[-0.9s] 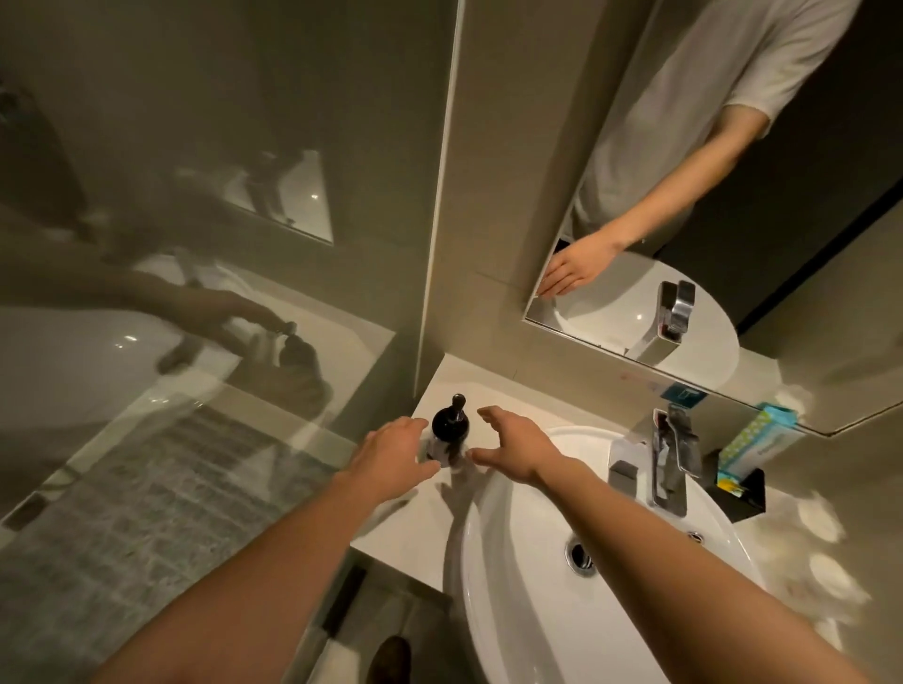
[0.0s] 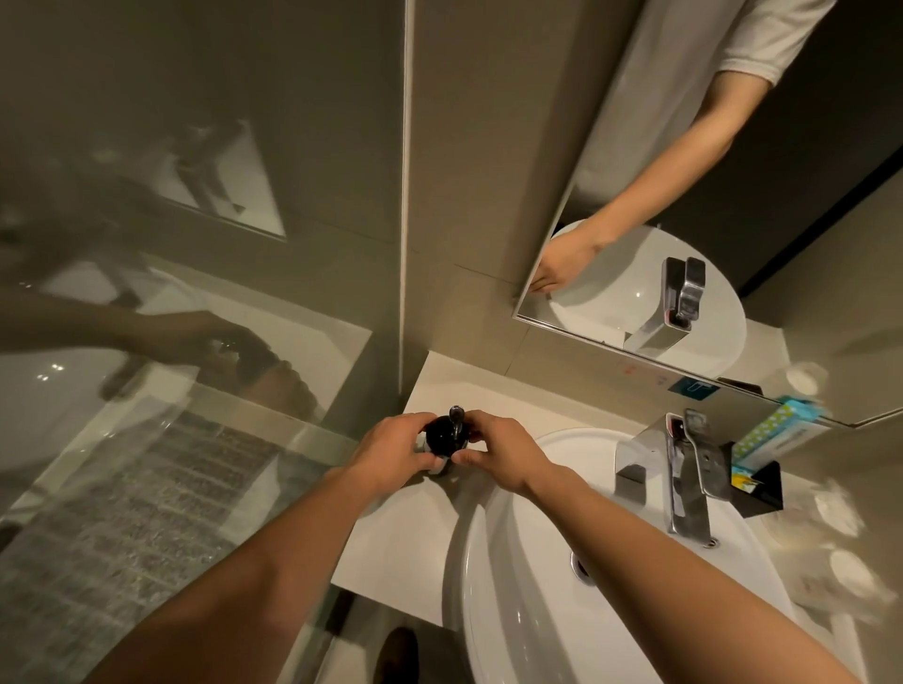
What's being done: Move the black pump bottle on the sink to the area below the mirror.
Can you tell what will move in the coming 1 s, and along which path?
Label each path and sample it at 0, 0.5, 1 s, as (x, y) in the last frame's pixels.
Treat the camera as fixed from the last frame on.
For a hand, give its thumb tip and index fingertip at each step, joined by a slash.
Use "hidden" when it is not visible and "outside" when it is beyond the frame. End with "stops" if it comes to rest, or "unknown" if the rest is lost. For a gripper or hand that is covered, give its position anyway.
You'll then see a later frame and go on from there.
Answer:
black pump bottle: (444, 437) (501, 400) (556, 381)
left hand: (441, 466)/(444, 429) (492, 423)/(500, 388) (548, 402)/(555, 376)
right hand: (457, 456)/(459, 423) (511, 420)/(512, 386) (561, 401)/(566, 372)

